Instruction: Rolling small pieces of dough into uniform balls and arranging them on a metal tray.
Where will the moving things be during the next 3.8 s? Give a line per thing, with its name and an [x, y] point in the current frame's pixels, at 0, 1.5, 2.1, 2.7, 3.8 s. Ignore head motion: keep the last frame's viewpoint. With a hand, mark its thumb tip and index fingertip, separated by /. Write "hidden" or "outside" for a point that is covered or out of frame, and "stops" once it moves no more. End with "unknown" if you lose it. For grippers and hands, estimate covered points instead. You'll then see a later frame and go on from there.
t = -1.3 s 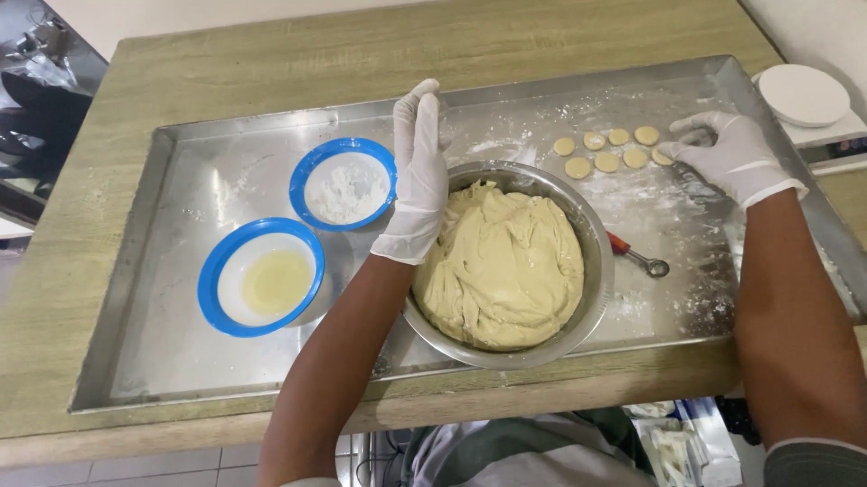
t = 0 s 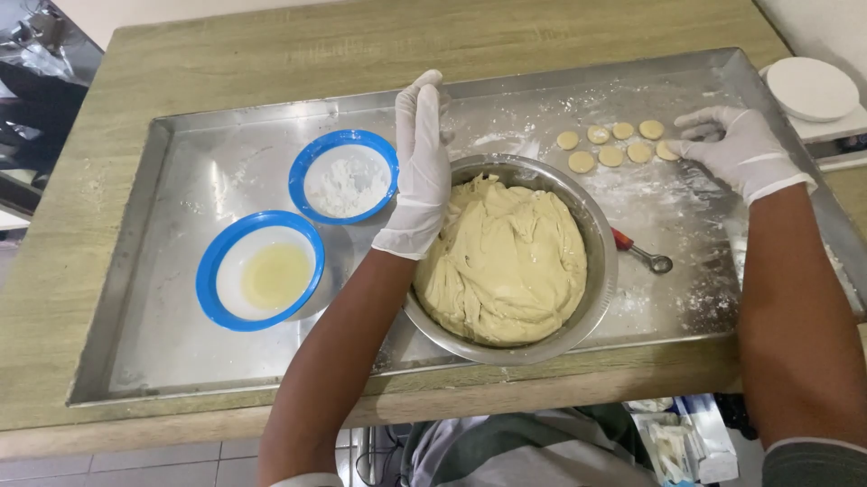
left hand: [425, 94]/[437, 76] [315, 161]/[308, 180] [297, 201]/[273, 258] [337, 221]/[299, 296] [645, 232]/[634, 114]
right hand: [668, 149]/[675, 128] [637, 101]/[627, 113] [639, 95]/[633, 109] [698, 65]/[626, 98] [712, 45]/[575, 19]

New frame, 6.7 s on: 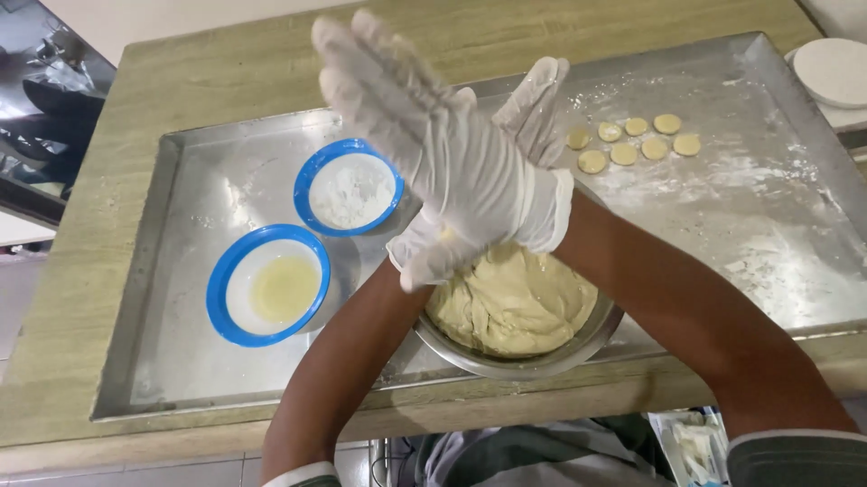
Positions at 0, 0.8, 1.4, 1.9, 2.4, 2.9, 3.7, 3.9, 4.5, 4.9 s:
left hand: [537, 141]/[546, 95] [435, 116]/[513, 93] [439, 121]/[539, 120] [454, 114]/[585, 132] [610, 228]/[606, 123] [505, 127]/[472, 34] [654, 231]/[624, 121] [657, 268]/[656, 162] [653, 234]/[643, 123] [569, 202]/[546, 67]
right hand: [431, 297]/[338, 90] [460, 192]/[431, 21] [508, 137]/[395, 210] [516, 205]/[498, 51] [670, 61]/[527, 24] [640, 112]/[438, 79] [709, 72]/[544, 25] [739, 49]/outside [597, 81]/[492, 63] [572, 114]/[479, 91]

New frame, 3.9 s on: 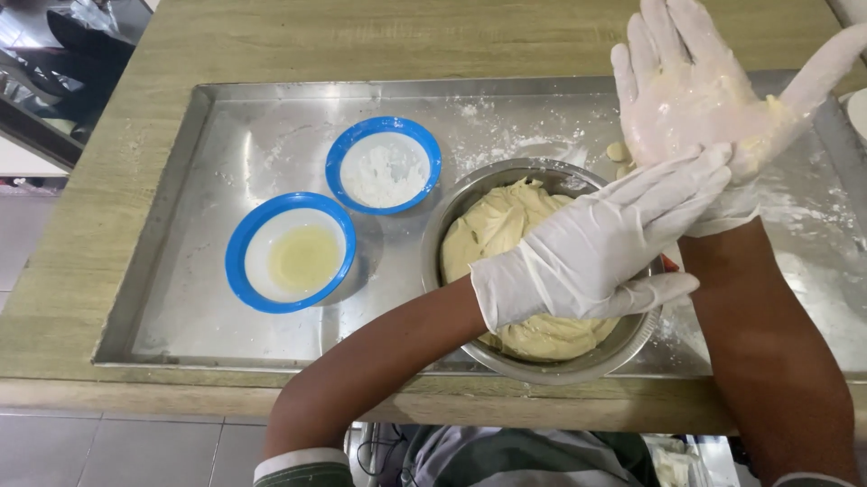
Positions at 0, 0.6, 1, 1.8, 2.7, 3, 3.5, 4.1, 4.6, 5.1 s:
left hand: [699, 282]/[721, 173] [693, 249]/[709, 132] [623, 203]/[622, 61] [647, 233]/[665, 100] [591, 226]/[557, 168] [571, 182]/[545, 165] [529, 176]/[503, 161] [512, 215]/[482, 201] [512, 205]/[473, 195] [513, 206]/[473, 200]
right hand: [840, 65]/outside [677, 80]/[562, 50] [643, 112]/[543, 78] [766, 84]/[574, 42] [651, 130]/[507, 189] [555, 172]/[521, 196] [527, 198]/[528, 169] [555, 225]/[533, 223] [585, 195]/[566, 175] [589, 227]/[550, 195]

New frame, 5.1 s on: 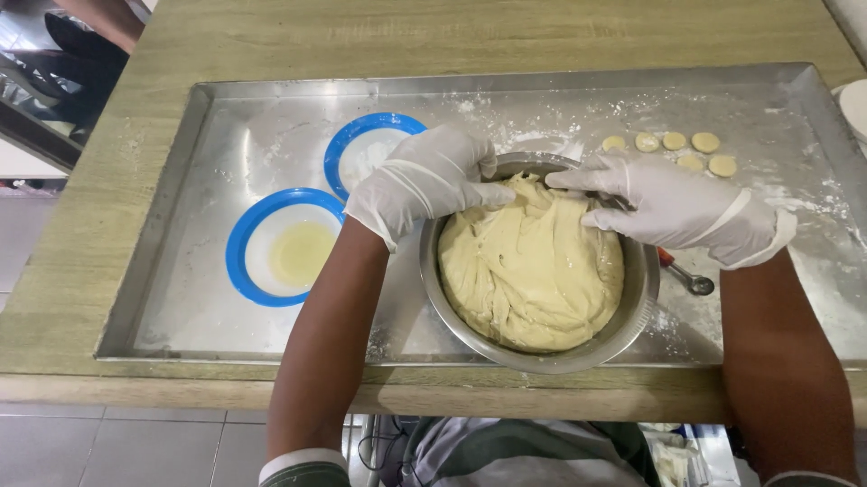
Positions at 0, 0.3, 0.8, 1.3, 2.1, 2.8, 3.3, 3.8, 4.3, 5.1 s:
small piece of pale dough: hidden hidden hidden [589, 192] [612, 178] [598, 208] [575, 163] [552, 116] hidden hidden
left hand: [512, 195]/[473, 190] [511, 195]/[475, 187] [516, 195]/[477, 186] [515, 195]/[472, 190] [510, 196]/[472, 195] [502, 203]/[486, 177] [527, 186]/[508, 164] [519, 133]/[521, 77] [538, 163]/[558, 99] [519, 113]/[517, 162]
right hand: [588, 216]/[549, 184] [584, 227]/[567, 211] [586, 222]/[582, 213] [584, 211]/[570, 199] [580, 194]/[597, 198] [559, 231]/[538, 234] [558, 157]/[554, 190] [624, 52]/[519, 94] [643, 59]/[530, 74] [626, 65]/[554, 85]

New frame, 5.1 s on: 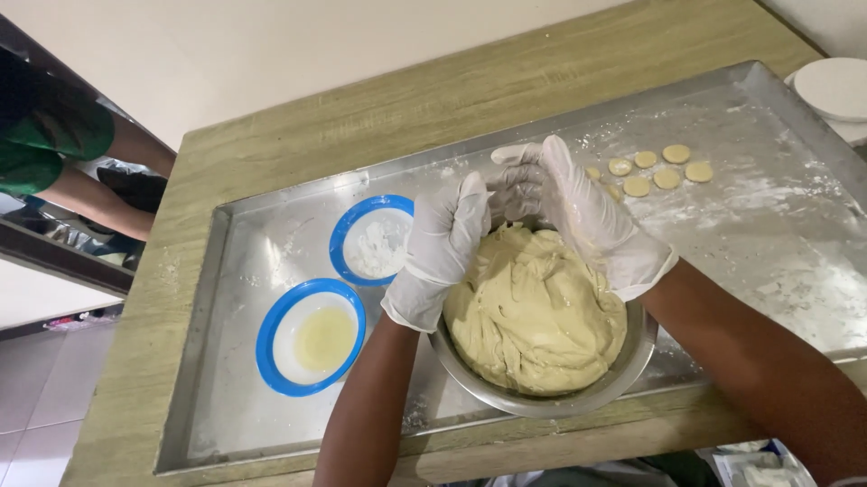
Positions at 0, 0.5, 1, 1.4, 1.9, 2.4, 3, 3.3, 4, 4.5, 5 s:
small piece of pale dough: hidden [477, 203] [471, 212] [466, 227] [451, 221] [435, 215] [463, 212] [469, 210] [483, 207] hidden hidden
left hand: [480, 183]/[490, 224] [473, 169]/[505, 179] [443, 167]/[499, 171] [396, 179]/[467, 154] [410, 188]/[475, 146] [383, 188]/[427, 150] [415, 184]/[458, 150] [385, 186]/[425, 151] [436, 182]/[485, 155] [443, 182]/[490, 149] [395, 181]/[447, 147]
right hand: [555, 131]/[503, 155] [503, 195]/[495, 157] [471, 246]/[466, 189] [470, 238]/[457, 221] [455, 315]/[445, 194] [462, 318]/[439, 211] [467, 282]/[456, 188] [469, 352]/[436, 219] [469, 269]/[473, 163] [465, 301]/[468, 174] [461, 307]/[451, 192]

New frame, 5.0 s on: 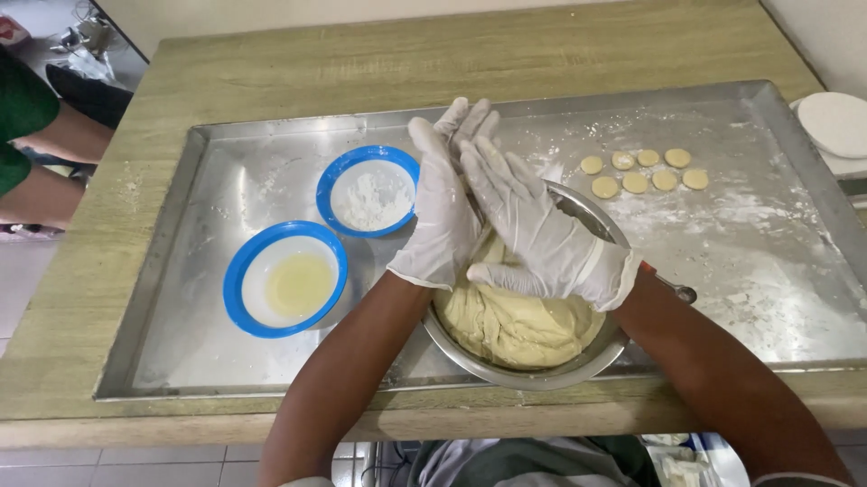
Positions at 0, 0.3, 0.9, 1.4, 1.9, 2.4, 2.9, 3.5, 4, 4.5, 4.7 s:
small piece of pale dough: hidden hidden hidden [531, 175] [503, 160] [494, 165] [480, 166] [463, 166] [486, 173] hidden hidden
left hand: [410, 126]/[467, 101] [400, 137]/[487, 99] [441, 142]/[513, 114] [524, 152]/[532, 166] [526, 157]/[532, 149] [479, 131]/[508, 157] [410, 130]/[454, 103] [405, 127]/[460, 99] [463, 131]/[505, 105] [451, 136]/[496, 108] [407, 123]/[463, 94]
right hand: [458, 269]/[468, 148] [459, 323]/[460, 171] [455, 283]/[464, 148] [514, 188]/[559, 95] [571, 169]/[567, 74] [554, 175]/[528, 109] [471, 253]/[456, 168] [466, 275]/[461, 161] [471, 250]/[482, 138] [471, 267]/[476, 137] [468, 266]/[475, 148]

